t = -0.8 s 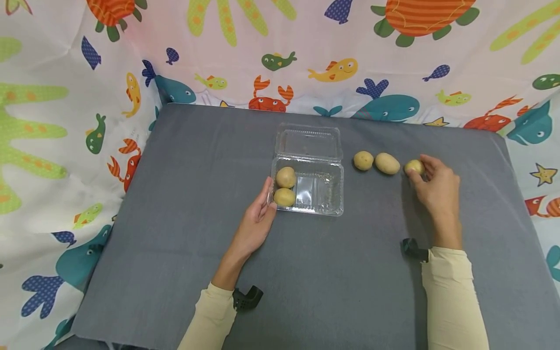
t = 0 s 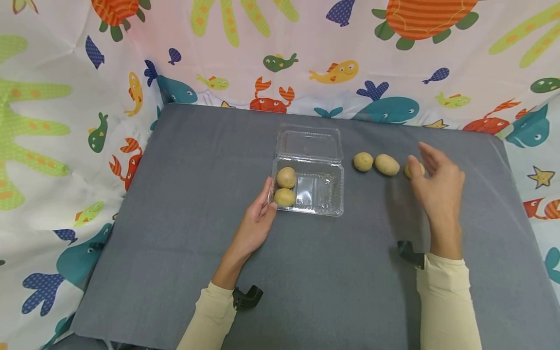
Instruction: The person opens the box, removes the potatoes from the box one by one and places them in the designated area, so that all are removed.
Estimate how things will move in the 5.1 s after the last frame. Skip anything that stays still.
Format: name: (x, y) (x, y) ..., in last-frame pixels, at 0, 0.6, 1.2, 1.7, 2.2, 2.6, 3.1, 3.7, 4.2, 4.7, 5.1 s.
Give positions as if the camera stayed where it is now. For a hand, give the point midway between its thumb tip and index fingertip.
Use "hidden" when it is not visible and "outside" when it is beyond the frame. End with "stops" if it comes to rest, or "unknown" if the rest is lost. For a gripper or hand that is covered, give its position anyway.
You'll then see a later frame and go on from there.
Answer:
right hand: (416, 149) (405, 142) (372, 150) (336, 164) (313, 174) (299, 183) (292, 187) (289, 189) (287, 197) stops

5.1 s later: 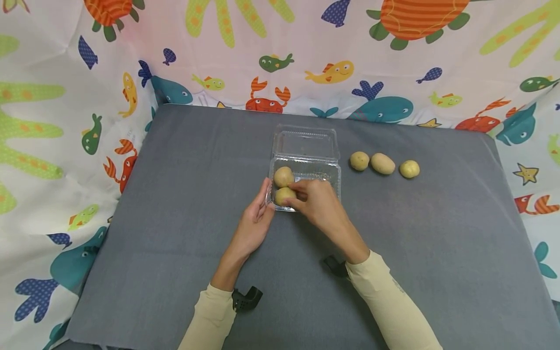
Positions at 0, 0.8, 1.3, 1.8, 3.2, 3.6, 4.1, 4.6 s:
oval yellow potato: (285, 196) (288, 195) (291, 193) (295, 188) (319, 172) (331, 169) (344, 169) (352, 172)
right hand: (287, 194) (289, 194) (293, 190) (297, 186) (323, 172) (335, 169) (348, 168) (357, 170)

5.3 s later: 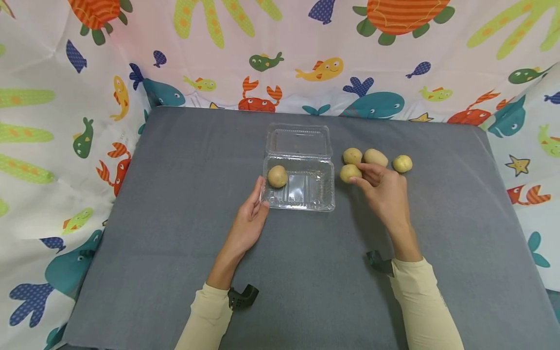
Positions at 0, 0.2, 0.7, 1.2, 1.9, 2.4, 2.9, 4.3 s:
right hand: (355, 172) (355, 174) (355, 177) (357, 178) (358, 179) (361, 175) (349, 170) (287, 169)

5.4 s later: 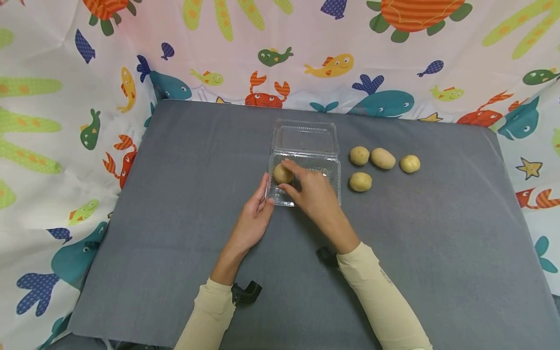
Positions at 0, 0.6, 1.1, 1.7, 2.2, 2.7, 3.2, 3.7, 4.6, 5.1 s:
round tan potato: (283, 174) (283, 173) (284, 175) (283, 175) (284, 175) (291, 173) (301, 169) (308, 167) (325, 161) (332, 158)
right hand: (283, 174) (283, 175) (283, 177) (283, 177) (285, 177) (291, 174) (300, 171) (308, 168) (325, 162) (333, 159)

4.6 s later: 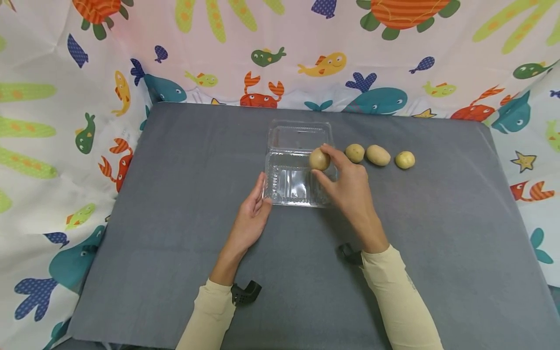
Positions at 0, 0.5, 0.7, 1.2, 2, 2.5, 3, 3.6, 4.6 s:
round tan potato: (319, 159) (326, 157) (331, 155) (341, 153) (358, 153) (365, 155) (370, 160) (378, 168) (380, 176)
right hand: (319, 160) (327, 157) (331, 155) (341, 153) (359, 153) (365, 155) (371, 158) (377, 166) (379, 175)

